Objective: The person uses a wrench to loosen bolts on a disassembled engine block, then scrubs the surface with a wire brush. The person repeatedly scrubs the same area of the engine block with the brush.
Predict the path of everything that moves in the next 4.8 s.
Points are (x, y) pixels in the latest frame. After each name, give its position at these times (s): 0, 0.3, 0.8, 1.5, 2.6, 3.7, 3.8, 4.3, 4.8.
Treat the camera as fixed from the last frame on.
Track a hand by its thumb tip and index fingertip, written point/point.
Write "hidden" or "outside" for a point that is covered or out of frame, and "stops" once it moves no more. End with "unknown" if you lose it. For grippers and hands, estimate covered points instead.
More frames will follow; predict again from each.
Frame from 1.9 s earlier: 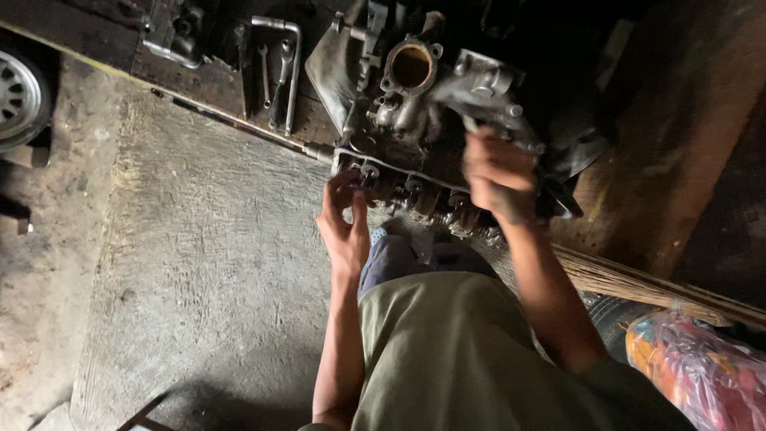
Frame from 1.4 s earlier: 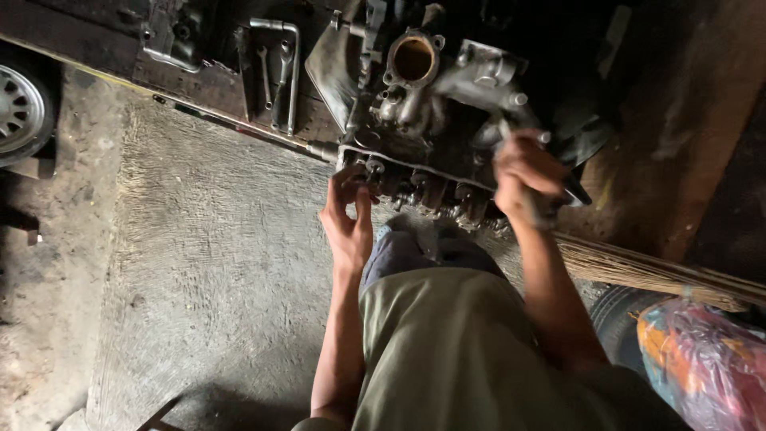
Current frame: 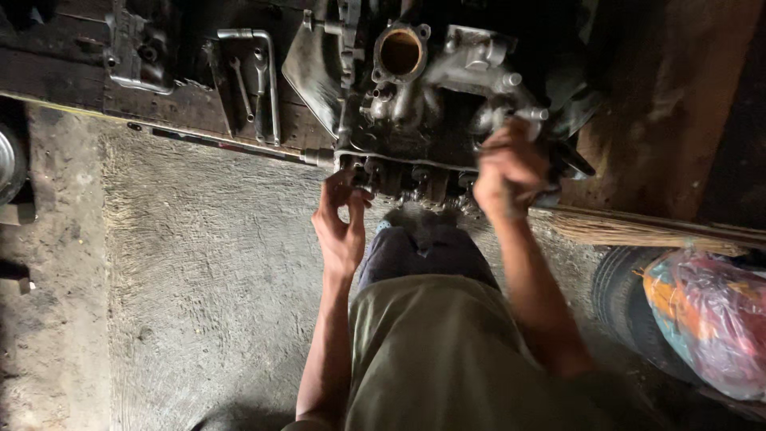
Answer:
wooden-handled brush: (512, 168) (528, 173) (529, 182) (551, 180) (542, 198) (591, 153) (609, 150) (598, 146) (576, 171)
left hand: (353, 191)/(352, 169) (361, 190)/(357, 170) (367, 186)/(365, 167) (363, 187)/(357, 169) (364, 185)/(368, 171) (361, 195)/(368, 180) (358, 193)/(366, 179) (361, 197)/(369, 182) (397, 189)/(407, 177)
right hand: (499, 143)/(488, 161) (522, 155)/(504, 169) (526, 155)/(512, 167) (535, 155)/(521, 174) (530, 206)/(516, 203) (597, 143)/(590, 150) (620, 142)/(609, 146) (609, 136)/(603, 137) (555, 150)/(556, 134)

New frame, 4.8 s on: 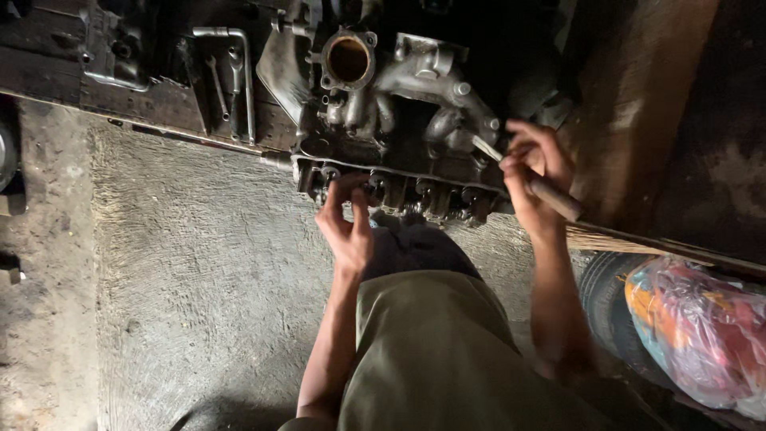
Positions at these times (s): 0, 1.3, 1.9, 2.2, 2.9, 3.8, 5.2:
wooden-handled brush: (528, 178) (510, 169) (516, 193) (518, 188) (511, 195) (511, 204) (479, 193)
left hand: (354, 190)/(365, 179) (344, 201)/(352, 190) (351, 197)/(357, 190) (349, 200)/(358, 190) (343, 202)/(351, 194) (320, 200)/(328, 187) (327, 190)/(339, 182)
right hand: (508, 157)/(509, 140) (483, 127)/(476, 136) (488, 145)/(487, 148) (491, 141)/(481, 152) (485, 162)/(483, 167) (481, 167)/(470, 175) (447, 162)/(439, 174)

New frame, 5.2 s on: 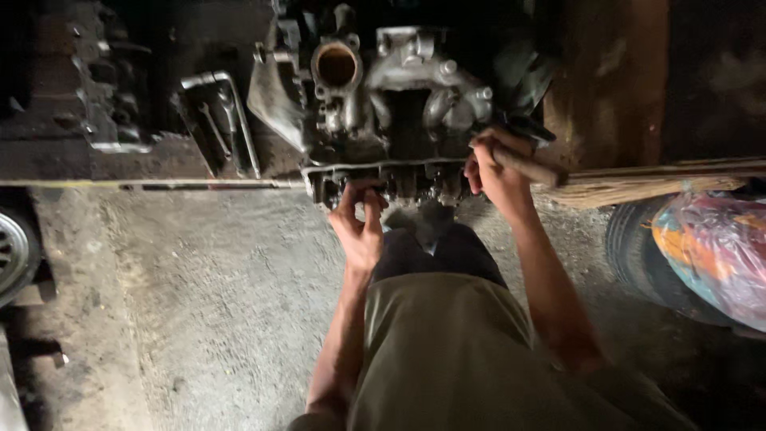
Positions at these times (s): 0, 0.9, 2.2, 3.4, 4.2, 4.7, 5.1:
wooden-handled brush: (517, 162) (513, 168) (536, 50) (458, 151) (425, 139) (436, 149) (429, 150)
left hand: (369, 194)/(379, 183) (377, 185)/(387, 175) (388, 177)/(395, 169) (369, 183)/(377, 173) (361, 189)/(369, 179) (365, 186)/(374, 178) (361, 192)/(372, 184)
right hand: (477, 140)/(473, 153) (487, 137)/(481, 145) (511, 54)/(511, 64) (443, 114)/(451, 107) (413, 115)/(422, 113) (412, 120)/(417, 117) (414, 115)/(423, 112)

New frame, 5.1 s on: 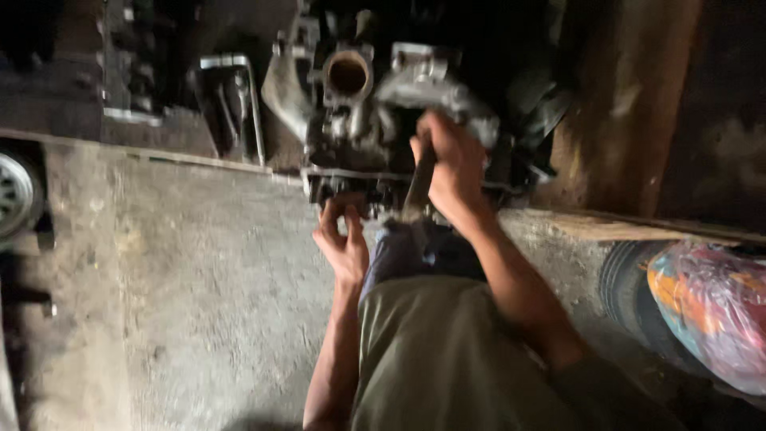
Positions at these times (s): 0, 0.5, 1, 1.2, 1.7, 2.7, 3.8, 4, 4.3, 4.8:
wooden-handled brush: (421, 176) (415, 186) (420, 178) (436, 178) (419, 179) (419, 166) (455, 168) (424, 178) (399, 172) (396, 178)
left hand: (350, 208)/(361, 202) (343, 208)/(351, 199) (342, 208)/(350, 199) (341, 208)/(350, 199) (340, 206)/(350, 199) (328, 211)/(338, 200) (323, 209)/(332, 197) (328, 205)/(337, 196) (332, 202)/(338, 193) (327, 210)/(336, 200)
right hand: (411, 141)/(420, 139) (415, 147)/(424, 148) (401, 147)/(406, 153) (423, 138)/(428, 146) (401, 147)/(406, 148) (403, 127)/(404, 139) (446, 122)/(439, 135) (401, 139)/(404, 141) (404, 136)/(407, 136) (380, 133)/(383, 133)

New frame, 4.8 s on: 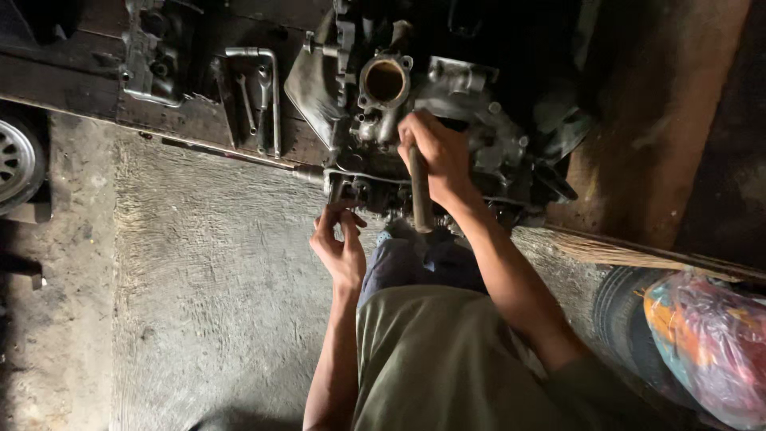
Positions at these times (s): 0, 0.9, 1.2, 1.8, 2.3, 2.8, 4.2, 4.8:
wooden-handled brush: (419, 183) (443, 172) (613, 82) (531, 52) (536, 23) outside (526, 111) (523, 81)
right hand: (408, 136)/(412, 136) (421, 136)/(421, 132) (535, 70)/(562, 64) (484, 50)/(511, 68) (472, 52)/(495, 52) outside/(572, 3) (494, 91)/(497, 98) (520, 32)/(525, 61)

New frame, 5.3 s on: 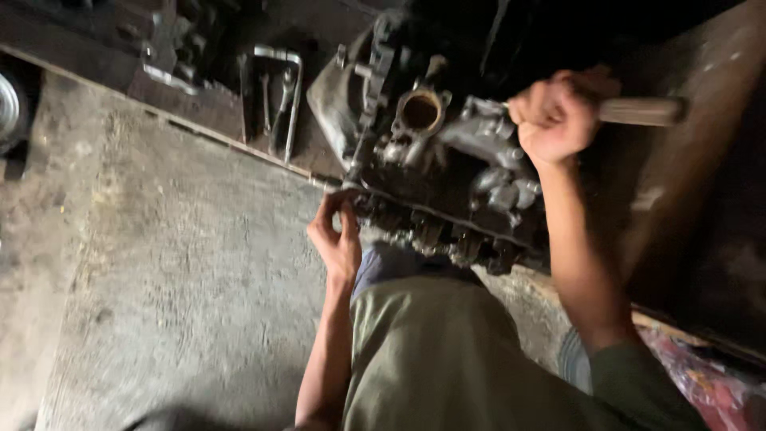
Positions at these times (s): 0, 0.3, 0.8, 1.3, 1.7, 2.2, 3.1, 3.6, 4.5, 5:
wooden-handled brush: (595, 110) (569, 79) (559, 96) (572, 92) (558, 85) (553, 112) (555, 112) (555, 92) (551, 136) (545, 84)
left hand: (344, 196)/(354, 189) (345, 197)/(355, 188) (346, 198)/(355, 190) (343, 198)/(353, 190) (343, 198)/(353, 192) (340, 204)/(350, 198) (344, 204)/(355, 198) (333, 210)/(344, 200) stops
right hand: (541, 86)/(543, 109) (544, 64)/(544, 96) (524, 82)/(519, 101) (544, 74)/(540, 96) (528, 75)/(530, 102) (525, 86)/(528, 113) (530, 84)/(531, 112) (521, 78)/(522, 106) (523, 103)/(523, 128) (509, 63)/(511, 84)

